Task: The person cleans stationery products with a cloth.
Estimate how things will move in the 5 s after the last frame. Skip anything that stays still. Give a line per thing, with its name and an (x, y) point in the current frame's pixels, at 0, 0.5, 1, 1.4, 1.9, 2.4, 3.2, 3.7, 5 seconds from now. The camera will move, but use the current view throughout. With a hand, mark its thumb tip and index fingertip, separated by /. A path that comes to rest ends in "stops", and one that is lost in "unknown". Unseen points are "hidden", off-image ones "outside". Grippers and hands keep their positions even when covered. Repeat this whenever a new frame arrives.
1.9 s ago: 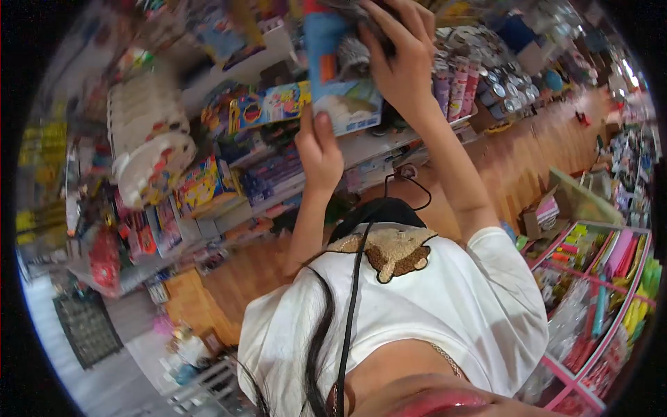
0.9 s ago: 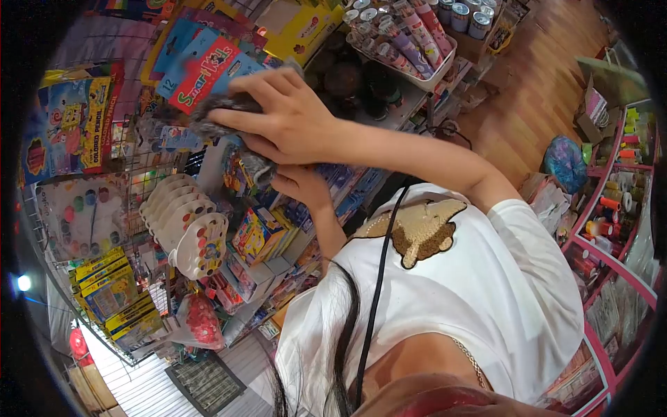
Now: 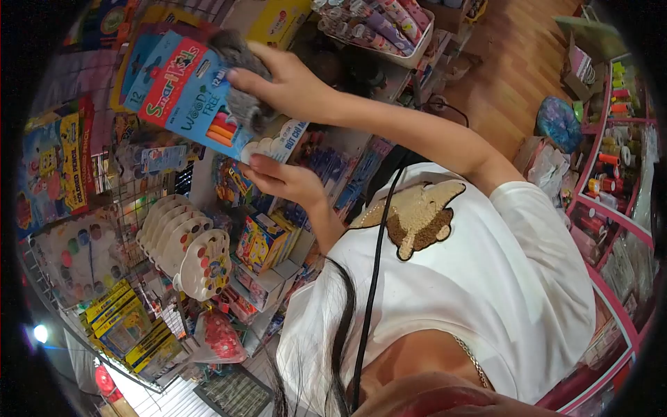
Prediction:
blue Smart Kids colored pencil box: (214, 104) (230, 118) (208, 113) (212, 112) (199, 117) (209, 125) (212, 117) (295, 160) (209, 112)
gray cleaning cloth: (242, 83) (194, 77) (255, 116) (291, 133) (283, 162) (227, 105) (221, 100) (186, 129) (291, 122)
left hand: (250, 159)/(235, 150) (245, 160)/(245, 139) (264, 154)/(233, 162) (236, 166)/(233, 152) (248, 167)/(223, 129) (255, 156)/(243, 137) (257, 149)/(247, 126) (257, 156)/(254, 126) (262, 129)/(210, 125)
right hand: (235, 82)/(230, 57) (180, 70)/(200, 50) (231, 111)/(235, 80) (271, 143)/(261, 120) (288, 179)/(265, 132) (219, 121)/(206, 102) (216, 123)/(196, 97) (183, 123)/(156, 94) (255, 145)/(232, 133)

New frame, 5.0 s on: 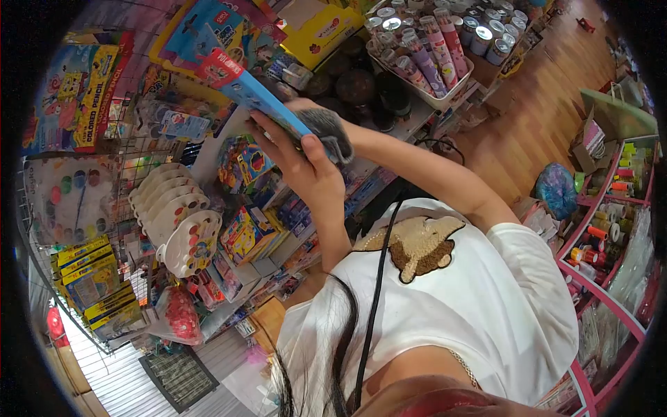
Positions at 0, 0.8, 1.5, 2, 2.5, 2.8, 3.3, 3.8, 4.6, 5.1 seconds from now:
blue Smart Kids colored pencil box: (263, 99) (169, 201) (202, 189) (178, 198) (253, 182) (256, 163) (249, 164) (246, 173) stops
gray cleaning cloth: (328, 133) (304, 54) (388, 193) (429, 159) (425, 149) (439, 152) (442, 147) (466, 147) (459, 147) (460, 154)
blue and yellow Deli oil pastel box: (214, 36) (214, 36) (214, 36) (214, 36) (214, 36) (214, 36) (214, 36) (219, 42) (211, 73) (207, 116)
left hand: (311, 134)/(255, 112) (302, 139)/(254, 126) (289, 159)/(257, 140) (235, 199)/(208, 187) (276, 181)/(270, 181) (286, 153)/(269, 162) (289, 136)/(261, 135) (266, 63)/(240, 69) (264, 96)/(253, 87) (289, 138)/(281, 121)
right hand: (288, 144)/(268, 125) (233, 60)/(222, 67) (364, 155)/(358, 166) (423, 123)/(412, 118) (430, 124)/(419, 111) (443, 118)/(424, 111) (437, 129)/(432, 110) (451, 136)/(459, 109) (455, 137)/(458, 110) (468, 135)/(459, 111)

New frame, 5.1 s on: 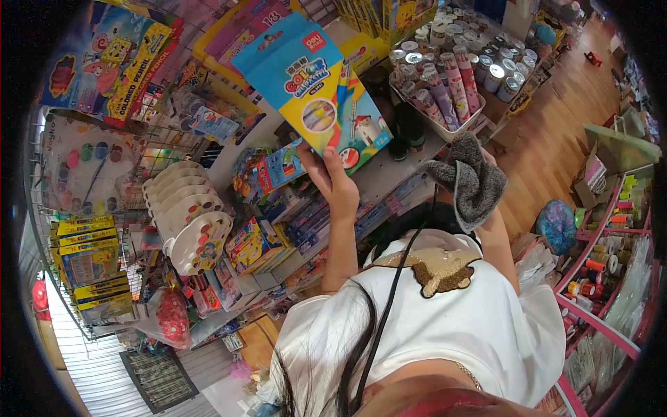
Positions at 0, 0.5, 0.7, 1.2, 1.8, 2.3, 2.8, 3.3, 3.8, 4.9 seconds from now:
gray cleaning cloth: (470, 180) (341, 120) (312, 77) (340, 112) (344, 129) (303, 84) (323, 102) (336, 118) (330, 127) (355, 109)
blue and yellow Deli oil pastel box: (313, 96) (300, 89) (298, 114) (296, 96) (307, 103) (310, 122) (291, 86) (303, 91) (294, 104) (318, 126)
left hand: (324, 149)/(316, 133) (291, 188)/(299, 132) (302, 167)/(303, 130) (291, 175)/(302, 133) (294, 173)/(300, 132) (311, 157)/(299, 145) (306, 155)/(301, 134) (287, 173)/(295, 129) (276, 177)/(294, 135) (316, 142)/(307, 123)
right hand: (478, 163)/(471, 142) (323, 159)/(290, 142) (311, 94)/(287, 58) (311, 149)/(276, 127) (324, 165)/(297, 140) (289, 71)/(273, 33) (302, 125)/(273, 99) (317, 157)/(284, 141) (315, 171)/(287, 153) (318, 53)/(309, 10)

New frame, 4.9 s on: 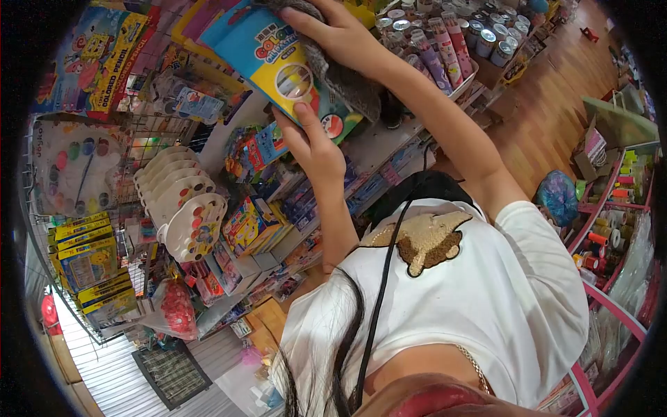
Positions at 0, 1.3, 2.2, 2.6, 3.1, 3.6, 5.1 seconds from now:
gray cleaning cloth: (336, 68) (367, 151) outside (317, 23) (365, 34) hidden (319, 94)
blue and yellow Deli oil pastel box: (283, 71) (289, 60) (293, 67) (294, 70) (290, 69) (298, 57) (310, 23)
left hand: (296, 104)/(288, 89) (303, 95)/(290, 88) (325, 99)/(304, 90) (313, 104)/(292, 100) (303, 110)/(286, 104) (327, 99)/(311, 87) (338, 107)/(286, 61)
right hand: (292, 14)/outside (374, 122)/(363, 125) (304, 18)/outside (347, 68)/(336, 34) (398, 23)/(387, 17) (367, 67)/(356, 54) (351, 72)/(328, 64)

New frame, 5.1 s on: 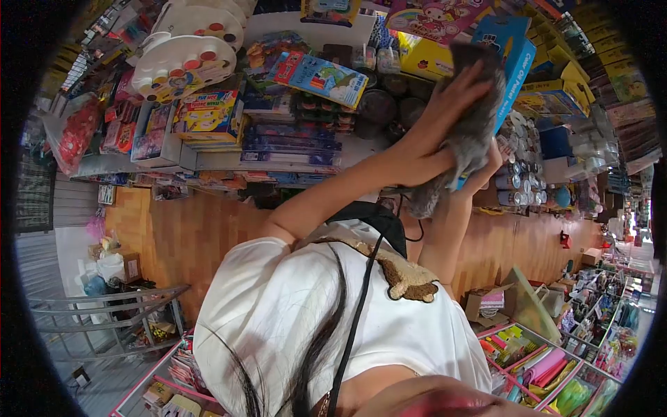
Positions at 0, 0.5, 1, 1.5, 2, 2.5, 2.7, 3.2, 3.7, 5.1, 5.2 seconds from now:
gray cleaning cloth: (469, 125) (461, 113) (488, 94) (498, 83) (447, 71) (405, 91) (441, 70) (461, 52) (457, 83) (522, 120) (526, 90)
blue and yellow Deli oil pastel box: (505, 83) (502, 87) (506, 103) (479, 124) (475, 104) (492, 103) (488, 99) (471, 99) (488, 89) (451, 170) (461, 145)
left hand: (463, 145)/(486, 86) (458, 127)/(470, 71) (485, 86)/(493, 31) (505, 46)/outside (461, 76)/(463, 67) (408, 85)/(420, 80) (434, 61)/(461, 66) (478, 35)/(479, 41) (471, 78)/(471, 72) (496, 156)/(524, 88) (511, 110)/(529, 55)
right hand: (487, 136)/(466, 103) (485, 127)/(465, 99) (489, 130)/(474, 104) (491, 127)/(475, 105) (481, 124)/(484, 86) (501, 134)/(499, 92) (494, 129)/(500, 90) (481, 120)/(478, 87) (489, 125)/(493, 84) (473, 138)/(462, 101) (482, 138)/(463, 102)

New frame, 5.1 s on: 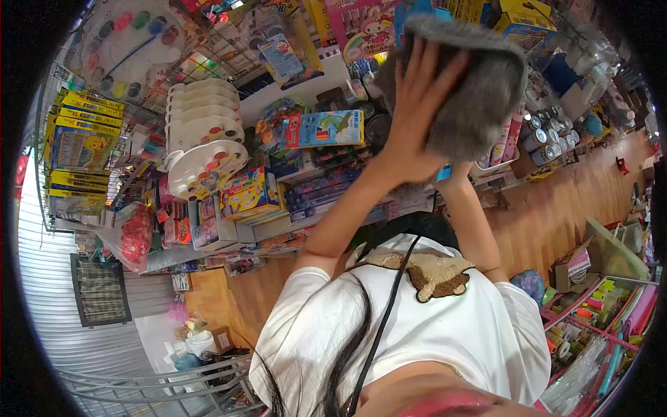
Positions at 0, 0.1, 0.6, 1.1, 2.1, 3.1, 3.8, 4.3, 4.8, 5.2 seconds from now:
gray cleaning cloth: (469, 89) (457, 56) (432, 132) (433, 43) hidden hidden hidden hidden hidden hidden
blue and yellow Deli oil pastel box: (443, 167) (441, 140) (431, 59) (437, 122) hidden hidden hidden hidden hidden hidden
left hand: (466, 136)/(450, 57) (457, 85)/(438, 21) (444, 145)/(431, 110) (425, 65)/(425, 34) (344, 158)/(324, 133) (337, 171)/(315, 155) (347, 151)/(326, 137) (353, 144)/(333, 130) (359, 148)/(341, 130) (371, 161)/(357, 138)
right hand: (445, 130)/(426, 99) (454, 124)/(426, 99) (461, 116)/(422, 83) (450, 112)/(421, 92) (446, 106)/(428, 85) (435, 98)/(417, 82) (436, 83)/(418, 69) (437, 79)/(419, 65) (443, 95)/(428, 75) (477, 137)/(467, 107)

